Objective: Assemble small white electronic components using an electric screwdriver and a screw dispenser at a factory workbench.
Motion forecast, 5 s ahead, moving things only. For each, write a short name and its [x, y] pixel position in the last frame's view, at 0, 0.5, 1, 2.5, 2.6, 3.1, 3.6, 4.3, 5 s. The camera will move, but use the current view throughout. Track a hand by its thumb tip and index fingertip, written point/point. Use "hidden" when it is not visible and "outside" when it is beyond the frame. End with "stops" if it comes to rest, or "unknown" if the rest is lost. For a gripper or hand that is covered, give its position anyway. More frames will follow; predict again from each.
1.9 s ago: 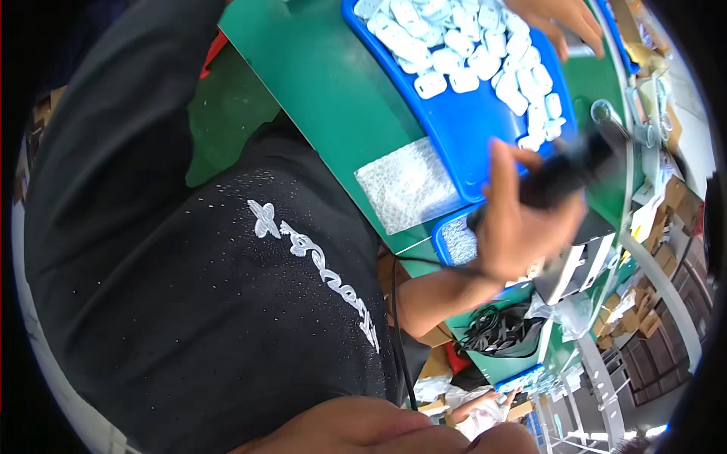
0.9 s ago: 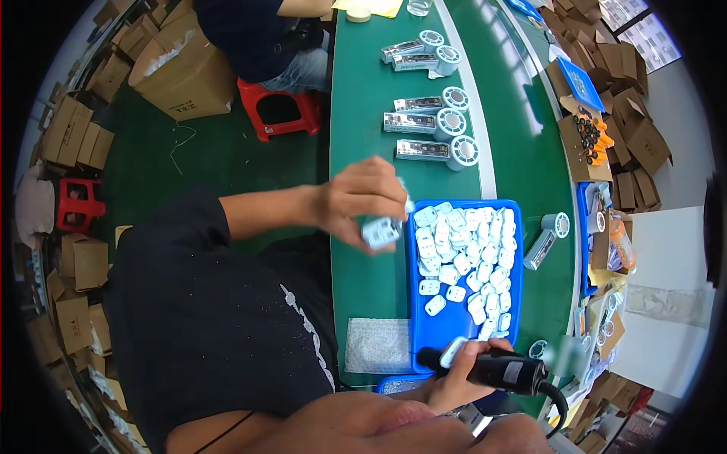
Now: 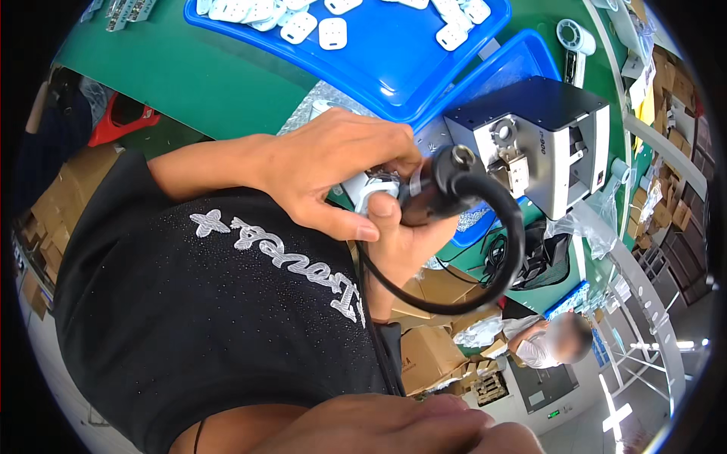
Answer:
black electric screwdriver: [437, 187] [582, 246] [482, 324] [456, 306] [451, 302] [456, 277] [359, 4] [455, 2] [423, 141]
pale blue handheld fan: [358, 170] [356, 162] [371, 170] [381, 167] [383, 166] [360, 140] hidden outside outside
pale blue handheld fan: hidden hidden hidden hidden hidden hidden hidden outside [283, 118]
small white plastic end cap: [381, 193] [391, 198] [400, 201] [404, 198] [407, 199] [393, 186] hidden hidden hidden
small white plastic end cap: hidden hidden hidden hidden hidden hidden hidden [396, 11] [344, 151]
left hand: [371, 226]/[407, 168] [374, 242]/[416, 181] [373, 244]/[421, 176] [375, 246]/[421, 174] [380, 247]/[425, 178] [368, 235]/[404, 161] outside [163, 14]/outside [330, 203]/[386, 112]
right hand: [372, 195]/[428, 161] [612, 333]/[625, 209] [532, 433]/[529, 398] [529, 432]/[506, 411] [524, 425]/[504, 401] [542, 378]/[515, 367] [335, 44]/[387, 7] [397, 1]/outside [336, 148]/[401, 114]

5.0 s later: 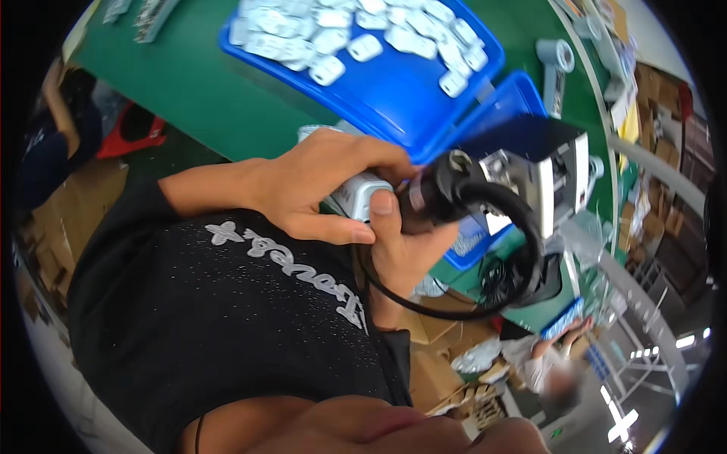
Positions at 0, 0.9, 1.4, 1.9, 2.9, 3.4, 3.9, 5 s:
black electric screwdriver: [437, 193] [479, 337] [468, 308] [561, 260] [479, 302] [487, 290] [429, 32] [480, 227]
pale blue handheld fan: [343, 176] [379, 211] [376, 225] [377, 217] [381, 227] [350, 184] outside [509, 51]
small white plastic end cap: [374, 200] [412, 244] [412, 252] [416, 248] [411, 254] [380, 239] hidden hidden
left hand: [362, 243]/[411, 169] [392, 279]/[428, 227] [400, 286]/[429, 232] [397, 282]/[429, 228] [394, 288]/[427, 235] [362, 274]/[405, 211] outside [365, 259]/[391, 171]
right hand: [369, 198]/[418, 168] [523, 418]/[520, 401] [549, 374]/[526, 371] [603, 313]/[595, 230] [558, 378]/[535, 366] [571, 369]/[590, 335] [406, 57]/[450, 47] [411, 237]/[454, 177]

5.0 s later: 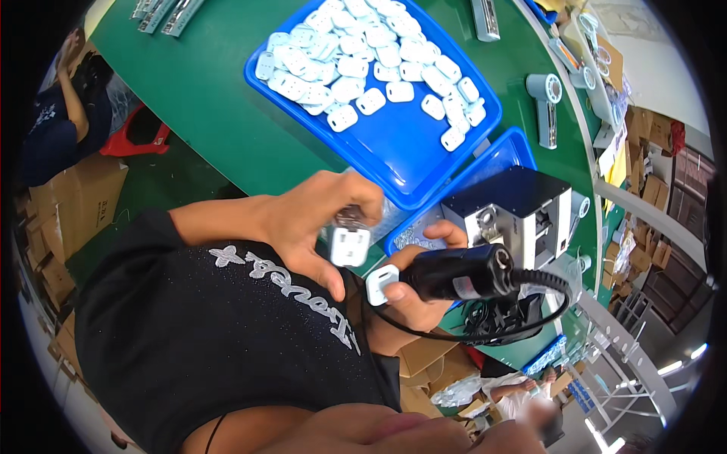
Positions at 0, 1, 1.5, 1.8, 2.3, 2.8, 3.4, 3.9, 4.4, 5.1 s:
black electric screwdriver: [454, 274] [468, 347] [458, 342] [462, 338] [544, 305] [466, 366] [459, 345] [459, 321] [395, 81] [456, 103]
pale blue handheld fan: [351, 230] [382, 244] [386, 244] [387, 246] [392, 247] [392, 242] [390, 242] [370, 197] outside outside
pale blue handheld fan: [182, 15] hidden hidden hidden hidden hidden hidden hidden hidden [162, 56]
small white plastic end cap: [382, 284] [408, 264] [413, 273] [416, 275] [421, 272] [420, 266] [420, 271] [408, 250] hidden hidden
left hand: [340, 294]/[374, 213] [388, 296]/[418, 251] [394, 305]/[419, 261] [397, 307]/[419, 263] [397, 307]/[428, 254] [392, 305]/[427, 246] [396, 310]/[422, 254] [383, 280]/[424, 213] outside [203, 46]/[175, 24]
right hand: [386, 279]/[435, 223] [517, 430]/[510, 395] [534, 400]/[514, 400] [533, 392]/[517, 389] [574, 369]/[574, 302] [512, 431]/[495, 423] [498, 394]/[499, 391] [514, 387]/[493, 369] [403, 109]/[420, 95] [399, 104]/[438, 86]

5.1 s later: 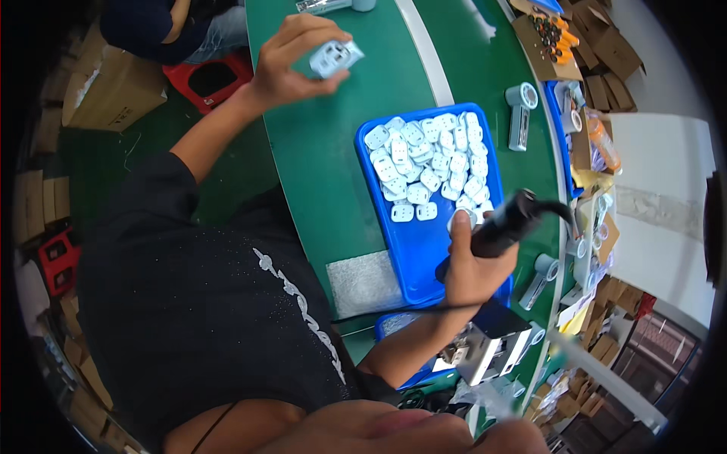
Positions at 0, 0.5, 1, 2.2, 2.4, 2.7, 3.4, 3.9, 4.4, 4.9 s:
black electric screwdriver: [494, 233] [446, 330] [490, 392] [421, 411] [463, 410] [475, 415] [413, 416] [410, 418] [470, 380] [433, 195]
pale blue handheld fan: [337, 57] [400, 292] [392, 332] [396, 320] [396, 323] [394, 321] [392, 322] [397, 316] [455, 256] [529, 121]
small white plastic end cap: [460, 221] [409, 319] [393, 346] [398, 354] [400, 354] [398, 354] [398, 356] [395, 356] hidden hidden
left hand: [344, 67]/[347, 33] [385, 347]/[425, 313] [371, 368]/[411, 341] [377, 374]/[410, 344] [377, 373]/[414, 346] [374, 372]/[413, 345] [374, 375]/[408, 345] [374, 377]/[407, 346] [429, 295]/[475, 272] [507, 186]/[532, 189]
right hand: [458, 215]/[487, 214] [405, 314]/[431, 310] [509, 420]/[514, 377] outside [482, 446]/[487, 429] outside/[507, 425] outside outside [472, 437]/[518, 379] [429, 214]/[452, 209]

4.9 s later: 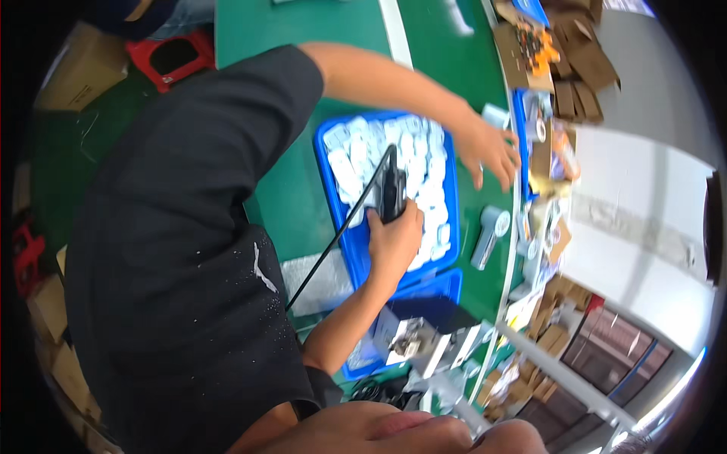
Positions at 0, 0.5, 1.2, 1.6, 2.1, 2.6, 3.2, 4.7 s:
black electric screwdriver: [392, 195] [425, 233] [428, 350] [412, 388] [395, 411] [378, 413] [418, 400] [377, 403]
pale blue handheld fan: [496, 131] [494, 150] stops
pale blue handheld fan: hidden outside [381, 289] [361, 321] [344, 306] stops
small white plastic end cap: hidden [387, 236] [379, 326] [360, 343] [347, 340] hidden hidden hidden
left hand: [465, 191]/[490, 196] outside [358, 343]/[403, 291] [368, 343]/[366, 337] [362, 329]/[356, 325] [360, 334]/[354, 331] [363, 340]/[358, 333] [360, 341]/[355, 334]
right hand: [387, 213]/[409, 210] [389, 228]/[412, 225] [398, 330]/[429, 312] [414, 416]/[431, 377] outside/[442, 427] outside/[421, 451] outside/[455, 417] [372, 431]/[403, 429]

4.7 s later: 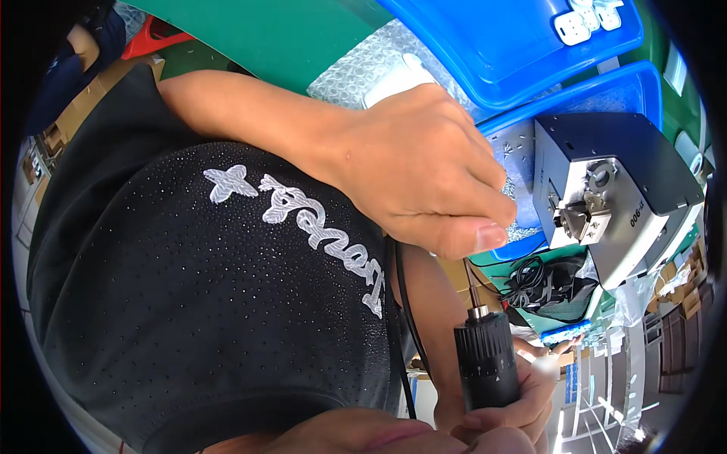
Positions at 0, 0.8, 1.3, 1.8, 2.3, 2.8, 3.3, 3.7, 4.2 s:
black electric screwdriver: [487, 365] [476, 367] [589, 346] [471, 379] [465, 390] [466, 374] [465, 376] [489, 358] [561, 267]
pale blue handheld fan: [429, 148] [433, 147] [424, 147] [427, 147] [427, 146] [426, 149] [429, 145] [411, 85] hidden
left hand: [475, 227]/[471, 208] [478, 236]/[475, 211] [471, 217]/[472, 201] [473, 219]/[470, 205] [472, 230]/[468, 209] [487, 249]/[461, 215] [489, 247]/[471, 218] [442, 236]/[455, 173] unknown
right hand: [448, 425]/[501, 436] [468, 406]/[505, 383] outside/[629, 363] outside outside outside outside [474, 450]/[541, 399] [496, 165]/[593, 190]

